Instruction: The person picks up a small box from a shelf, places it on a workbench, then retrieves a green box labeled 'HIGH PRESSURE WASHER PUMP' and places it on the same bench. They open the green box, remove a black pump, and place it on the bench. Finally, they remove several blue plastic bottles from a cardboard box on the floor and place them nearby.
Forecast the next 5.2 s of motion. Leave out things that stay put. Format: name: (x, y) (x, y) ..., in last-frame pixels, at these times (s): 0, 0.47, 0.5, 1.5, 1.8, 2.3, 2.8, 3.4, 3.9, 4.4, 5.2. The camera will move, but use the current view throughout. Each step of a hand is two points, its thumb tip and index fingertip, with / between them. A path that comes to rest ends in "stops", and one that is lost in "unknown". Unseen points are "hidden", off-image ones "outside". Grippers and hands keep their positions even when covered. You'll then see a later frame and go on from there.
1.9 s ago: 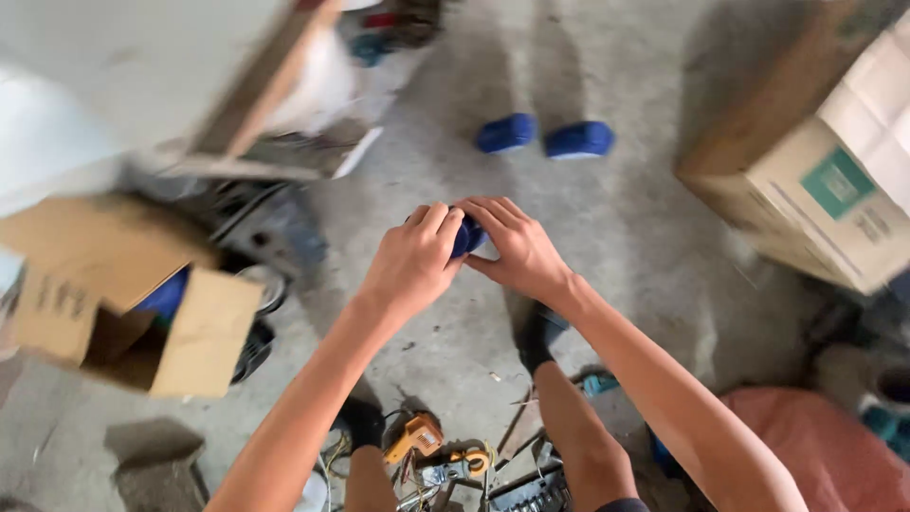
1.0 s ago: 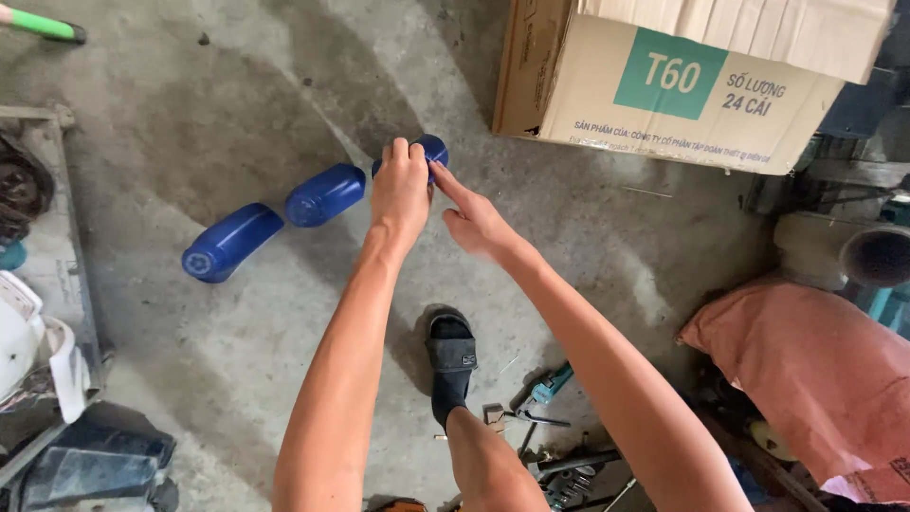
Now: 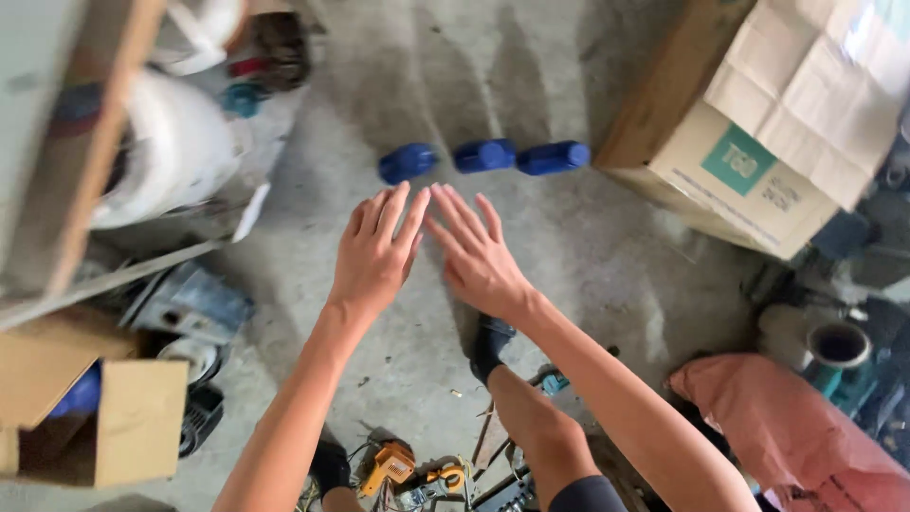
blue plastic bottle: (80, 393) (80, 393) (80, 393) (178, 226) (133, 243) (137, 325) (331, 227) (335, 196) (418, 251) stops
left hand: (418, 231)/(424, 189) (131, 335)/(90, 296) (113, 340)/(65, 300) (158, 265)/(116, 237) (76, 292)/(19, 267) (9, 439)/outside (293, 289)/(260, 267) (324, 219)/(296, 206) (333, 257)/(309, 223) (409, 454)/(406, 395) outside
right hand: (453, 260)/(423, 211) (217, 338)/(135, 324) (203, 342)/(121, 331) (151, 275)/(103, 236) (128, 303)/(70, 255) (134, 420)/(41, 386) (320, 337)/(299, 281) (347, 269)/(333, 232) (326, 328)/(301, 247) outside/(470, 418) unknown

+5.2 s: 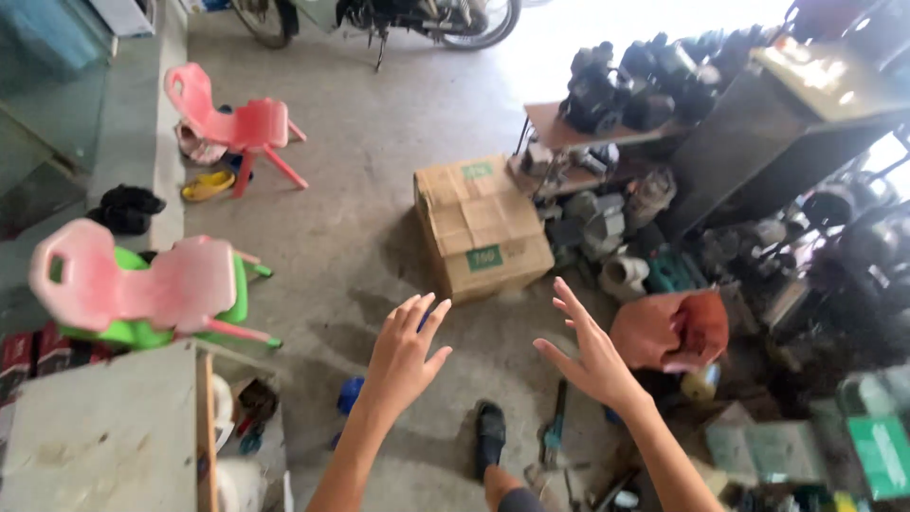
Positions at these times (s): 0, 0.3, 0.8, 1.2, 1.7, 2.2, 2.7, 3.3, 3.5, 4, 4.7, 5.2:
small red plastic chair: (239, 128) (239, 128) (239, 128) (239, 128) (239, 128) (239, 128) outside (260, 7) (262, 4) outside (234, 3) (216, 47)
left hand: (448, 349)/(446, 301) (454, 267)/(447, 218) (361, 131)/(339, 78) (310, 34)/outside outside outside outside outside outside outside outside outside
right hand: (539, 347)/(560, 281) (544, 252)/(563, 189) (451, 90)/(452, 38) outside outside outside (333, 3)/(336, 11) (319, 34)/(325, 54) (323, 43)/(326, 57) (316, 37)/(323, 49) (318, 56)/(322, 68) (299, 104)/(305, 116)

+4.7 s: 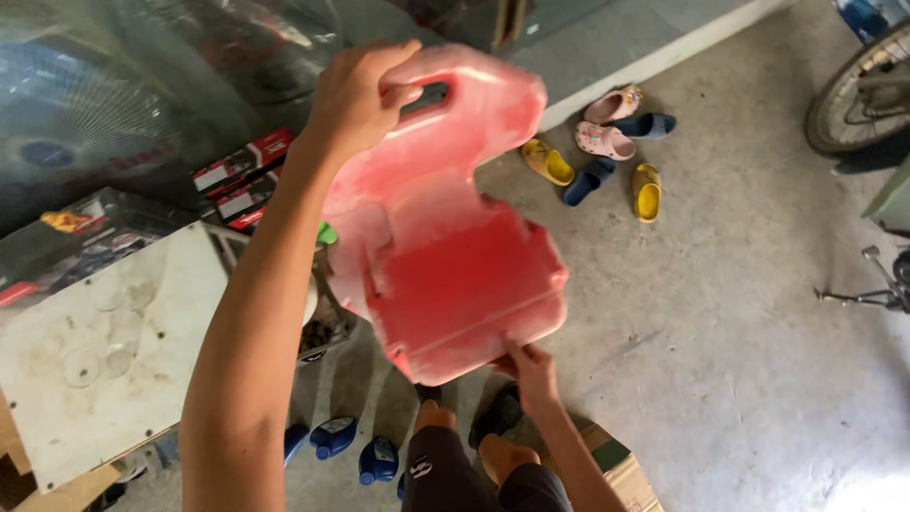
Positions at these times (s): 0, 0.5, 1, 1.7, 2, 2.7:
small red plastic chair: (448, 235) (373, 225) (378, 233) (379, 302) (379, 302) hidden
left hand: (414, 89)/(411, 45) (301, 108)/(298, 70) (319, 169)/(319, 144) (535, 286)/(579, 216) (698, 418)/(841, 354) outside
right hand: (512, 338)/(500, 345) (437, 314)/(431, 322) (450, 278)/(447, 268) (559, 332)/(612, 265) (741, 469)/(885, 427) outside

